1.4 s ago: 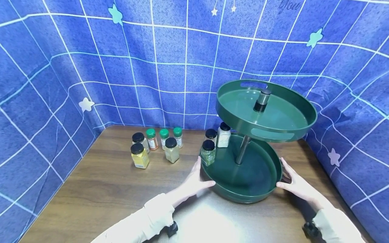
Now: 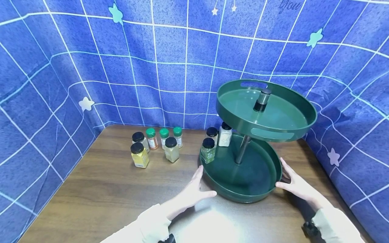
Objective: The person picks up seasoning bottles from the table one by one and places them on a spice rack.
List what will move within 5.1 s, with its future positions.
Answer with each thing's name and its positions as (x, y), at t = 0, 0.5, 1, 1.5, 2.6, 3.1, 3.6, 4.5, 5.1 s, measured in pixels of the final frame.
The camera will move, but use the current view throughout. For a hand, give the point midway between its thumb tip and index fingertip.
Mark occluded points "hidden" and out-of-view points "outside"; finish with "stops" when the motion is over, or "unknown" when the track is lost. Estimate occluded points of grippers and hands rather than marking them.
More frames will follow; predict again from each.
left hand: (204, 178) (205, 178) (204, 174) (203, 169) (202, 169) unknown

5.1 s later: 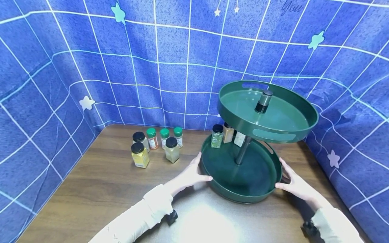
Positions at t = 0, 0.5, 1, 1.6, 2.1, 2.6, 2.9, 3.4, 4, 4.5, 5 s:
black-lidded jar of pale greenish-beige seasoning: (173, 151) (173, 151) (173, 151) (173, 151) (173, 151) (172, 149) (172, 149) (172, 150) (172, 150) (174, 146) (177, 139)
left hand: (202, 164) (200, 161) (194, 154) (177, 141) (168, 141) (169, 144) (170, 145) (169, 146) (168, 146) (171, 142) (175, 135)

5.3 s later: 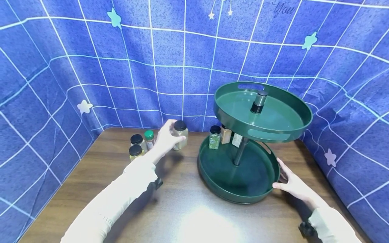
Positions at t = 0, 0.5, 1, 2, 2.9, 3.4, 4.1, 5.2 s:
black-lidded jar of pale greenish-beige seasoning: (180, 135) (192, 132) (201, 133) (209, 139) (208, 144) stops
left hand: (178, 130) (190, 128) (198, 128) (207, 136) (206, 139) (206, 141) (205, 139) (191, 133)

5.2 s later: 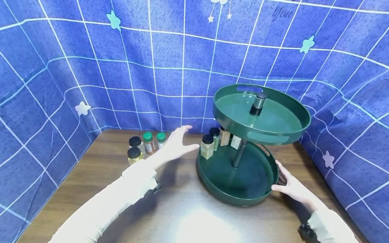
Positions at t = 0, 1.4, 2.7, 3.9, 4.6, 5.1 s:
black-lidded jar of yellow seasoning: (135, 157) (135, 157) (135, 157) (138, 160) (141, 160) (146, 154)
left hand: (191, 135) (149, 147) (130, 154) (133, 156) (137, 154) (142, 149)

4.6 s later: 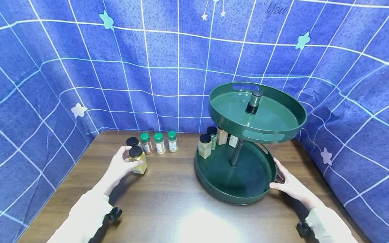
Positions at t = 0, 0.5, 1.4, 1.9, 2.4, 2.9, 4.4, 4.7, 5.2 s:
black-lidded jar of yellow seasoning: (138, 161) (143, 155) (158, 144) (169, 139) (181, 137) (191, 138) (205, 150) (205, 152) (204, 155)
left hand: (134, 155) (139, 150) (154, 139) (166, 134) (178, 132) (189, 134) (203, 146) (204, 148) (202, 151)

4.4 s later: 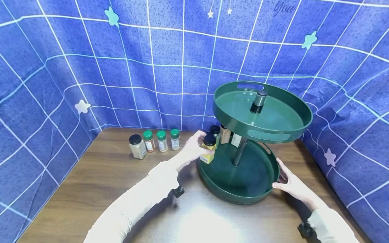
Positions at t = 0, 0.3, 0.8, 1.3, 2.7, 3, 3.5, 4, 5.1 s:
left hand: (206, 145) (206, 147) (205, 150) (205, 150) (204, 150) (202, 148) (196, 142) (189, 138) (157, 133)

